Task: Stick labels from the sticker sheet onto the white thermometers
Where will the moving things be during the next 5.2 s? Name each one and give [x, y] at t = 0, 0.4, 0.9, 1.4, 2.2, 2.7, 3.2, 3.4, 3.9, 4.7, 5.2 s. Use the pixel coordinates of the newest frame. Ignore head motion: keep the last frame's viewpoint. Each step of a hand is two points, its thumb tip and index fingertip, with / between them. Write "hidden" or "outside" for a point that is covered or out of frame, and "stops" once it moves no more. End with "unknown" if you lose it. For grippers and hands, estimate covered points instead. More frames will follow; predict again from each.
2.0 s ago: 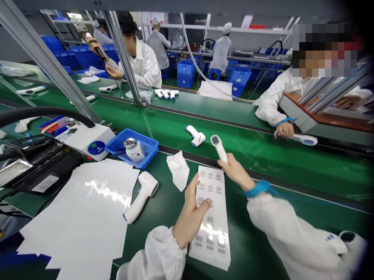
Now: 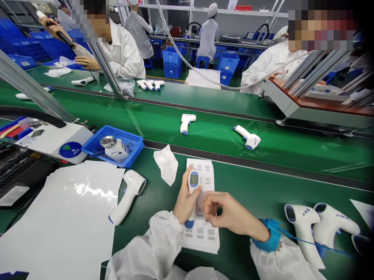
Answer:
white infrared thermometer: [193, 193] [193, 192] [193, 193] [193, 193] [193, 194] [192, 193] [192, 191] [191, 188] [215, 134] [215, 121] [215, 121]
white infrared thermometer: [248, 138] [248, 138] [248, 138] [248, 138] [248, 138] [248, 138] [248, 138] [248, 138] [248, 138] [191, 182] [202, 198]
left hand: [201, 184]/[190, 165] [202, 188]/[192, 166] [202, 188]/[193, 166] [201, 190]/[192, 167] [195, 183]/[191, 168] [194, 198]/[185, 167] [199, 186]/[186, 166] [202, 190]/[183, 162] [194, 192]/[191, 169] [191, 192]/[176, 160] [207, 184]/[192, 166]
right hand: [208, 214]/[207, 217] [199, 176]/[199, 178] [198, 174]/[197, 176] [198, 174]/[197, 175] [192, 181]/[192, 170] [190, 191]/[192, 172] [191, 216]/[190, 183] [192, 211]/[188, 182] [216, 148]/[220, 140] [196, 176]/[188, 165] [210, 177]/[208, 177]

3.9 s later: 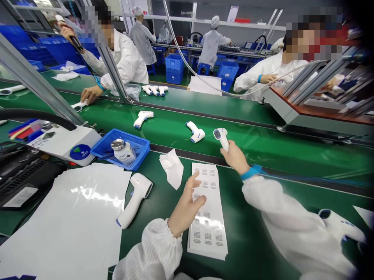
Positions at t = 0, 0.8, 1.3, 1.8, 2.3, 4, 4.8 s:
white infrared thermometer: [222, 139] [231, 129] stops
white infrared thermometer: [196, 133] [199, 183] [204, 198] [204, 197] [205, 195] [207, 198] [205, 200]
left hand: [203, 195]/[199, 173] [201, 196]/[185, 164] [215, 188]/[199, 170] [213, 188]/[198, 171] [214, 189]/[201, 170] [211, 188]/[200, 172] [205, 181]/[202, 172]
right hand: [221, 152]/[225, 145] [204, 179]/[196, 169] [216, 181]/[213, 181] [216, 189]/[217, 191] [213, 185]/[213, 187] [212, 179]/[211, 181] [209, 179]/[209, 181]

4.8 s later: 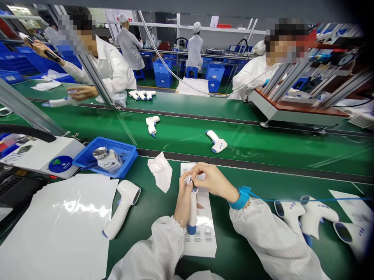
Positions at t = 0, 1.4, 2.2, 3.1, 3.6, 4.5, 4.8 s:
white infrared thermometer: [192, 200] [186, 190] [191, 198] [193, 132] [186, 131] stops
white infrared thermometer: [217, 142] [217, 142] [217, 142] [217, 142] [163, 144] [185, 194] [183, 194]
left hand: [191, 181]/[189, 173] [188, 186]/[184, 172] [197, 204]/[191, 173] [186, 192]/[190, 181] [167, 183]/[153, 163] [193, 184]/[181, 169] [192, 184]/[180, 169]
right hand: [195, 179]/[194, 181] [195, 188]/[196, 191] [191, 184]/[190, 179] [192, 140]/[192, 131] [167, 141]/[172, 140] [195, 176]/[193, 180] [194, 178]/[192, 180]

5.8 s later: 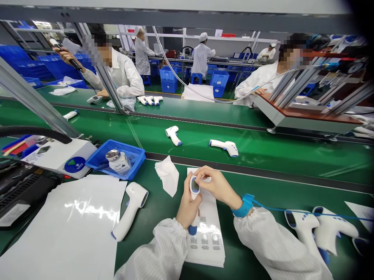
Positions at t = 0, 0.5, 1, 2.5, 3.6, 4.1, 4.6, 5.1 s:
white infrared thermometer: [194, 198] [194, 198] [193, 199] [192, 196] [202, 134] stops
white infrared thermometer: [226, 146] [226, 146] [226, 146] [226, 146] [197, 185] [195, 203] [197, 199] [199, 200]
left hand: [201, 193]/[190, 172] [200, 193]/[190, 171] [199, 196]/[190, 173] [203, 201]/[185, 172] unknown
right hand: [198, 180]/[198, 183] [196, 178]/[196, 180] [195, 178]/[195, 181] [190, 195]/[191, 174] [190, 179]/[184, 166] [210, 182]/[208, 178] [208, 171]/[206, 172] [209, 205]/[208, 208]

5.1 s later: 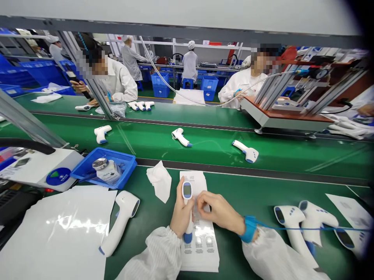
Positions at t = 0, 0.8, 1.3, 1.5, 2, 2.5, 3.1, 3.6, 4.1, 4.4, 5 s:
white infrared thermometer: [188, 205] [188, 205] [188, 206] [187, 206] [187, 206] [187, 208] [189, 202] [209, 144] [209, 139] stops
white infrared thermometer: [247, 152] [247, 152] [247, 152] [247, 152] [247, 152] [247, 152] [247, 152] [247, 152] [205, 186] [168, 216] [171, 205]
right hand: [202, 208]/[200, 212] [193, 185]/[192, 187] [193, 185]/[191, 188] [193, 185]/[191, 187] [191, 184]/[190, 184] [189, 182]/[184, 182] [185, 210]/[185, 181] [212, 155]/[215, 149] unknown

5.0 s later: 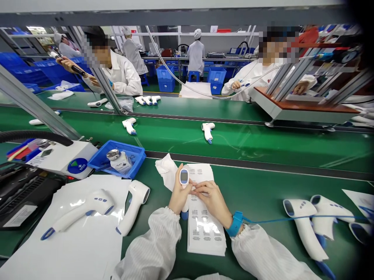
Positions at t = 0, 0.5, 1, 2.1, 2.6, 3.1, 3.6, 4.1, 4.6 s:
white infrared thermometer: [184, 187] [185, 183] hidden [200, 200] [200, 201] [199, 200] [199, 200] [199, 201] [202, 188]
right hand: [195, 190]/[193, 194] [199, 220]/[199, 220] [204, 185]/[205, 188] [202, 181]/[203, 184] [202, 181]/[202, 183] [201, 181]/[201, 183] [202, 181]/[201, 183] [202, 176]/[202, 179] [204, 187]/[207, 190]

